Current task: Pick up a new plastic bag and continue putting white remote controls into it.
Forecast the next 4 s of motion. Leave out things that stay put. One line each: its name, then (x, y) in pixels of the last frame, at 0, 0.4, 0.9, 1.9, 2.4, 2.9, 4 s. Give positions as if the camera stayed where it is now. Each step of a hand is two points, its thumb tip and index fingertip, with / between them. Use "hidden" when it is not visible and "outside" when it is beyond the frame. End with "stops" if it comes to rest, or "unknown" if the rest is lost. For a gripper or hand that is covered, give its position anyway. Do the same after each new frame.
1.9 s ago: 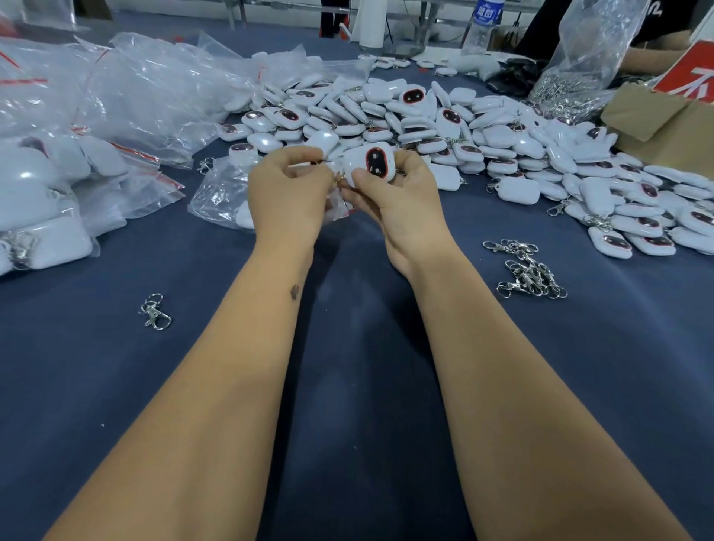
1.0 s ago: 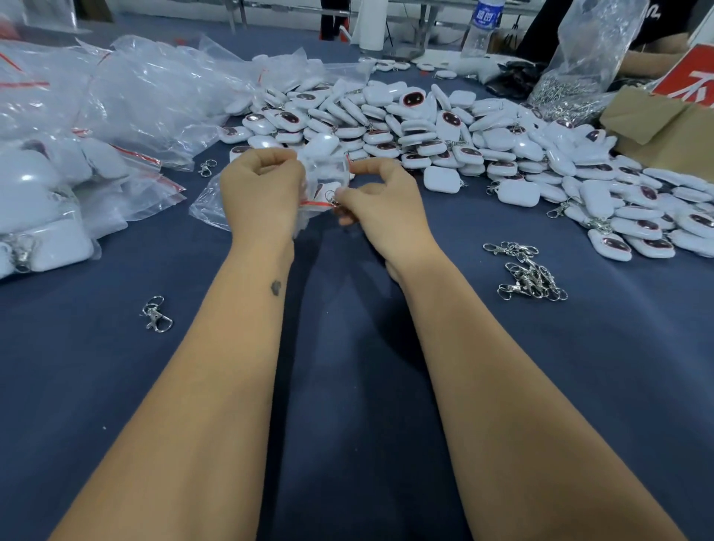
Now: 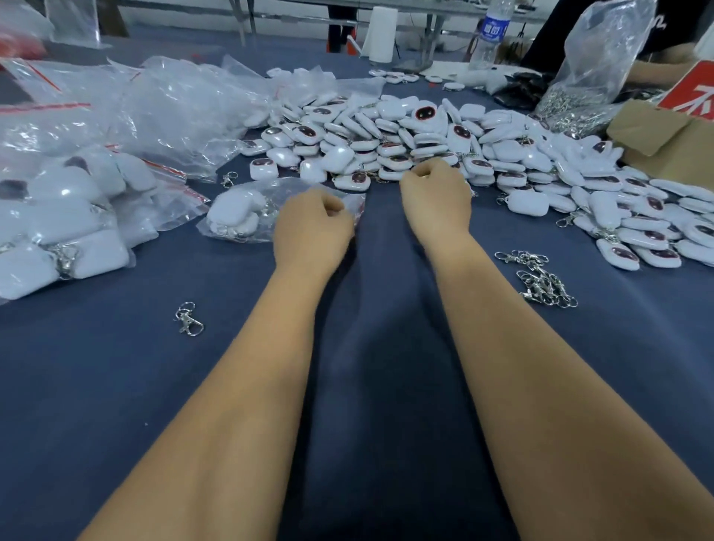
white keychain remote: (438, 198) (425, 202) (367, 192) (373, 208) (375, 203) (375, 202) (420, 173)
left hand: (338, 212)/(346, 209) (370, 197)/(393, 188) (364, 182)/(366, 173) (368, 201)/(386, 192) (364, 197)/(383, 185) (366, 194)/(383, 182) (352, 226)/(348, 204)
right hand: (410, 185)/(404, 178) (424, 204)/(443, 198) (378, 189)/(376, 200) (372, 201)/(371, 213) (375, 197)/(363, 198) (377, 200)/(368, 196) (408, 184)/(414, 174)

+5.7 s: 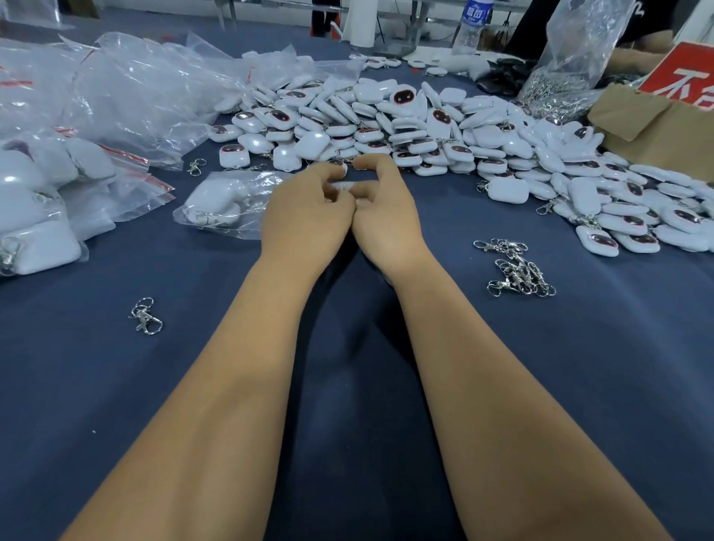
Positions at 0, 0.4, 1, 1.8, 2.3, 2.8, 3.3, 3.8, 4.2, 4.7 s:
clear zip bag with red seal: (240, 204) (225, 199) (203, 198) (222, 201) stops
white keychain remote: (597, 241) (597, 241) (581, 228) (425, 205) (375, 212) (368, 193) (367, 196) (363, 192) (361, 189) (371, 190)
left hand: (341, 189)/(348, 163) (309, 208)/(311, 204) (265, 216)/(285, 185) (336, 195)/(357, 186) (363, 215)/(375, 196) (352, 188)/(369, 190) (354, 190)/(369, 176) (351, 183)/(364, 172) (352, 178)/(365, 167) (359, 180)/(368, 169)
right hand: (357, 210)/(349, 168) (415, 188)/(415, 167) (508, 221)/(507, 219) (421, 205)/(421, 171) (366, 219)/(363, 188) (371, 193)/(363, 200) (366, 187)/(368, 199) (367, 187)/(354, 183) (355, 201)/(345, 183) (364, 202)/(354, 195)

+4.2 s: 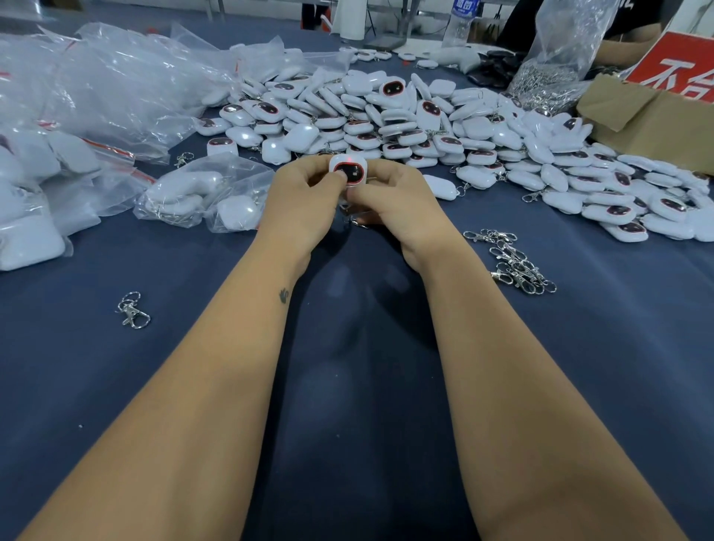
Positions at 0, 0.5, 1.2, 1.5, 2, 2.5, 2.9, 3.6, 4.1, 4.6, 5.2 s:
clear zip bag with red seal: (207, 194) (207, 194) (208, 199) (209, 198) (262, 180) (228, 200) (199, 199) stops
white keychain remote: (348, 178) (358, 179) (375, 147) (348, 147) (298, 164) hidden hidden hidden hidden hidden hidden
white keychain remote: (441, 187) (441, 187) (441, 187) (441, 187) (441, 187) (441, 187) (406, 187) (350, 185) (350, 183) (354, 184) (347, 183)
left hand: (342, 169)/(354, 158) (348, 171)/(357, 160) (295, 175)/(307, 159) (303, 162)/(303, 146) (269, 130)/(269, 113) (326, 178)/(334, 158) (298, 193)/(305, 199) (336, 178)/(353, 164) (339, 181)/(356, 163) (342, 188)/(356, 164) (337, 182)/(349, 158)
right hand: (345, 193)/(334, 175) (354, 194)/(343, 187) (365, 159)/(369, 147) (340, 153)/(342, 146) (343, 188)/(325, 155) (362, 193)/(341, 170) (398, 203)/(422, 165) (364, 166)/(342, 172) (355, 184)/(343, 173) (360, 189)/(345, 175) (353, 184)/(338, 172)

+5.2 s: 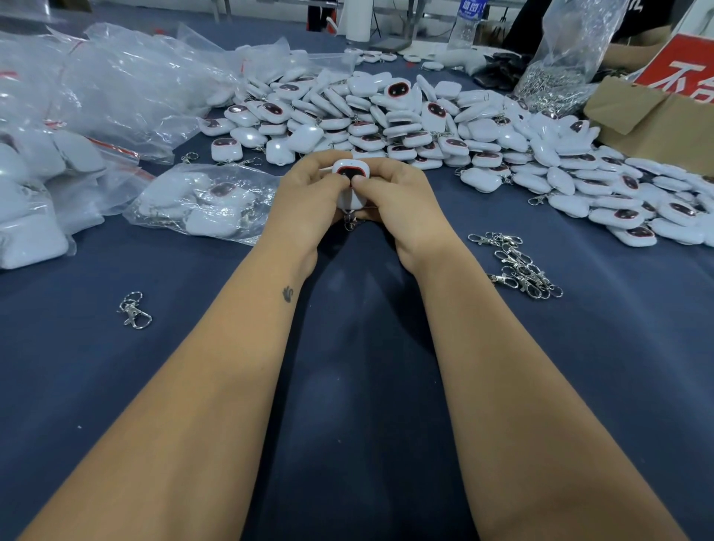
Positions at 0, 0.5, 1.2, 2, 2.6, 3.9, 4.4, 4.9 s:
clear zip bag with red seal: (205, 202) (205, 202) (205, 202) (205, 202) (200, 197) (151, 184) (192, 204) (192, 204)
white keychain remote: (350, 184) (350, 184) (354, 182) (369, 169) (345, 146) hidden hidden hidden
left hand: (341, 183)/(353, 159) (341, 181)/(354, 160) (348, 204)/(354, 159) (348, 190)/(355, 149) (293, 173)/(308, 178) (249, 146)/(253, 160) (310, 141)/(319, 134) (288, 157)/(292, 129)
right hand: (356, 185)/(342, 173) (356, 185)/(341, 173) (361, 181)/(347, 173) (372, 164)/(364, 155) (332, 159)/(339, 143) (290, 184)/(268, 176) (432, 123)/(450, 109) (367, 129)/(377, 112)

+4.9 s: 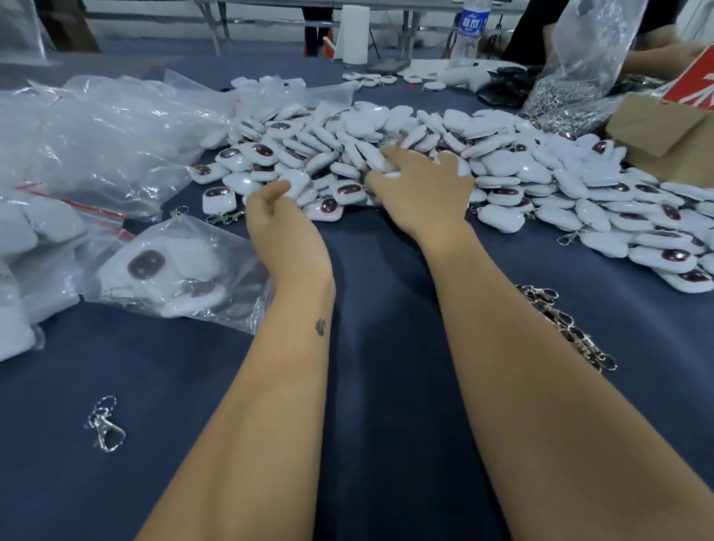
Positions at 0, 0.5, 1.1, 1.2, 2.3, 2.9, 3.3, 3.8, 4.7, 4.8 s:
white keychain remote: hidden hidden (347, 229) (343, 231) (344, 240) (349, 233) (347, 230) (373, 213) (350, 197) (350, 199)
left hand: (286, 211)/(289, 182) (331, 251)/(356, 221) (332, 232)/(347, 221) (330, 232)/(343, 218) (341, 245)/(362, 224) (344, 234)/(366, 215) (343, 233)/(358, 208) (293, 254)/(293, 225) (298, 233)/(295, 203) (297, 228)/(287, 199)
right hand: (371, 172)/(382, 150) (387, 222)/(392, 203) (350, 231)/(342, 236) (346, 233)/(337, 234) (345, 238)/(336, 237) (353, 230)/(340, 224) (335, 248)/(339, 221) (362, 228)/(377, 204) (321, 218)/(320, 209) (321, 223)/(329, 210)

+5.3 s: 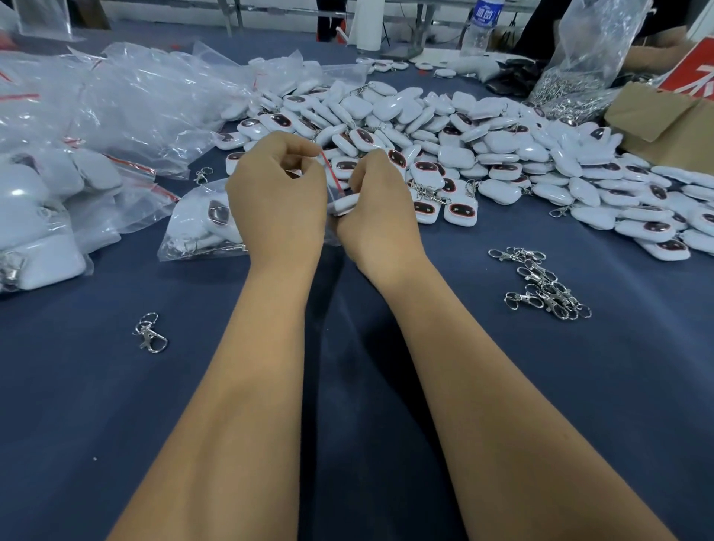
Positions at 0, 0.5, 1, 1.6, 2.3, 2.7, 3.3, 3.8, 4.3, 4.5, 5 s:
clear zip bag with red seal: (218, 221) (213, 222) (233, 222) stops
white keychain remote: hidden hidden hidden (387, 192) (382, 170) (365, 180) (362, 185) (364, 187) (366, 186) (362, 184) (368, 181)
left hand: (308, 163)/(323, 146) (304, 154)/(315, 138) (359, 164)/(364, 156) (350, 194)/(346, 205) (364, 181)/(363, 167) (356, 180)/(367, 179) (356, 184)/(370, 171) (360, 185)/(371, 179) (362, 188)/(377, 174) (359, 186)/(368, 174) (333, 163)/(346, 142)
right hand: (344, 215)/(351, 188) (310, 208)/(313, 175) (347, 202)/(339, 202) (382, 199)/(379, 177) (399, 159)/(397, 188) (365, 191)/(355, 188) (369, 184)/(361, 187) (368, 183)/(362, 183) (368, 185)/(369, 181) (364, 190)/(360, 181) (365, 198)/(364, 179)

